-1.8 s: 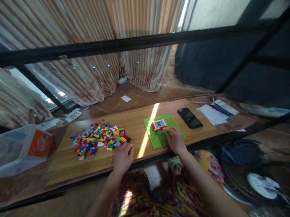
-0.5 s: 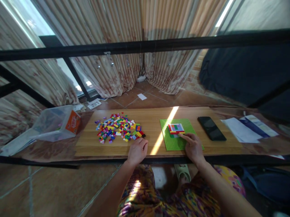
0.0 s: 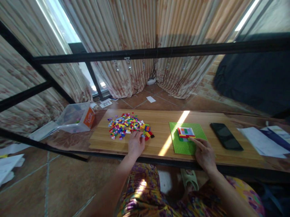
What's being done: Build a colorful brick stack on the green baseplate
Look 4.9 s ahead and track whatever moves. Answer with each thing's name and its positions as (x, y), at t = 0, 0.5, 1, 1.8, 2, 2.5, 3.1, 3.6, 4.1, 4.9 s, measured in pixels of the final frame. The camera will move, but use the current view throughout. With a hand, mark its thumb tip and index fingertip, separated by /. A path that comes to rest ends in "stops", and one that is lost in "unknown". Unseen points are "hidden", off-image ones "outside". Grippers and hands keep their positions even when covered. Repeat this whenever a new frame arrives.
red brick: (151, 134) (151, 134) (148, 133) (161, 137) (172, 140) (176, 138) (153, 140) stops
left hand: (143, 138)/(145, 134) (148, 136)/(151, 131) (148, 135)/(149, 132) (162, 133)/(162, 136) (174, 135)/(174, 136) (180, 141)/(180, 139) (151, 142)/(152, 139) (138, 135)/(139, 130) (139, 136)/(145, 133) (143, 132)/(144, 134)

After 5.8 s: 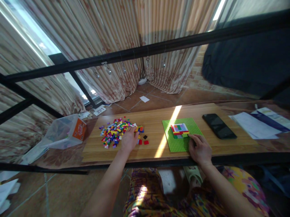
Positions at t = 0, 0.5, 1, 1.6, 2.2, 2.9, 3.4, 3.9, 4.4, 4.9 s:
orange brick: (141, 128) (141, 128) (176, 136) (180, 134) (180, 135) (180, 135) (180, 134) (180, 135) stops
left hand: (138, 132)/(137, 129) (142, 129)/(142, 127) (175, 135)/(176, 138) (180, 133)/(178, 134) (175, 135)/(175, 134) (178, 143)/(181, 135) (178, 143)/(182, 137) (179, 143)/(181, 137) (172, 154)/(174, 143) (122, 145)/(124, 140)
right hand: (191, 140)/(189, 136) (191, 140)/(188, 136) (191, 139)/(188, 135) (191, 139)/(188, 135) (191, 139)/(188, 135) (191, 139)/(188, 135) (192, 140)/(188, 135) (190, 143)/(185, 136) (189, 142)/(185, 136) (149, 147)/(146, 142)

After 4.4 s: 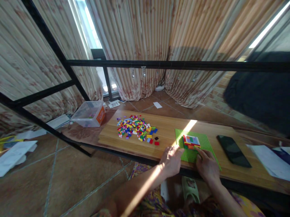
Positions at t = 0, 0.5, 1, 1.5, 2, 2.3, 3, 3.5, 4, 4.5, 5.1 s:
red brick: (157, 143) (157, 144) (153, 138) stops
small yellow brick: hidden hidden hidden hidden (140, 124) (141, 126) (179, 148) (201, 146) (199, 146) (198, 147) (197, 148)
left hand: (180, 161)/(184, 151) (135, 139)/(137, 135) (143, 143)/(140, 136) (143, 142)/(141, 137) (142, 141)/(141, 137) (141, 140)/(140, 138) stops
right hand: (199, 156)/(196, 148) (159, 147)/(157, 142) (153, 139)/(151, 134) (151, 127)/(150, 125) (141, 124)/(140, 125) (141, 126)/(140, 127) (181, 150)/(179, 148) (203, 147)/(200, 148) (201, 147)/(198, 148) (200, 147)/(198, 149) (213, 150)/(213, 151)

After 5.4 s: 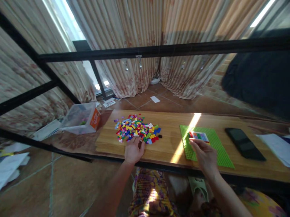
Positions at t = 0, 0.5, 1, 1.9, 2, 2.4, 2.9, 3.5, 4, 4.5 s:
small orange-yellow brick: hidden hidden hidden hidden (144, 130) (148, 132) (153, 134) (168, 140) (162, 137) (159, 135)
right hand: (191, 141)/(190, 140) (140, 132)/(136, 134) (138, 133)/(136, 135) (143, 130)/(140, 130) (143, 130)/(142, 129) (148, 132)/(148, 131) (153, 133)/(153, 133) (168, 140)/(169, 139) (162, 137)/(161, 137) (157, 136)/(157, 134)

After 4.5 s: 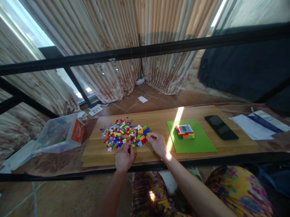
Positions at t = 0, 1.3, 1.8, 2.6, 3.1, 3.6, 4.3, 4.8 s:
small orange-yellow brick: (148, 136) (199, 134) (196, 134) (194, 135) stops
right hand: (146, 137)/(146, 135) (199, 135)/(198, 133) (197, 136)/(194, 134) (195, 134)/(196, 130) (194, 134)/(194, 131) (194, 134)/(195, 130) (145, 144)/(142, 142) (139, 144)/(137, 141)

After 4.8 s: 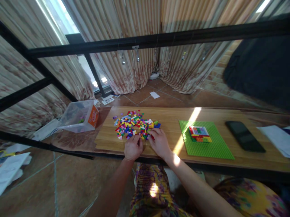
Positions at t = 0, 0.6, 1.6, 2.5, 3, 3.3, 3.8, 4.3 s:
small pale brick: hidden hidden hidden hidden hidden hidden (130, 113) (161, 135)
left hand: (141, 140)/(142, 140) (141, 140)/(142, 140) (128, 130)/(122, 124) (139, 126)/(137, 120) (134, 131)/(135, 131) (127, 122)/(131, 117) (129, 117)/(131, 117) (162, 133)/(162, 136)
right hand: (149, 137)/(147, 133) (153, 138)/(149, 135) (156, 137)/(152, 135) (156, 138)/(152, 135) (155, 138)/(152, 135) (155, 137)/(151, 135) (155, 137)/(150, 135) (165, 137)/(162, 132)

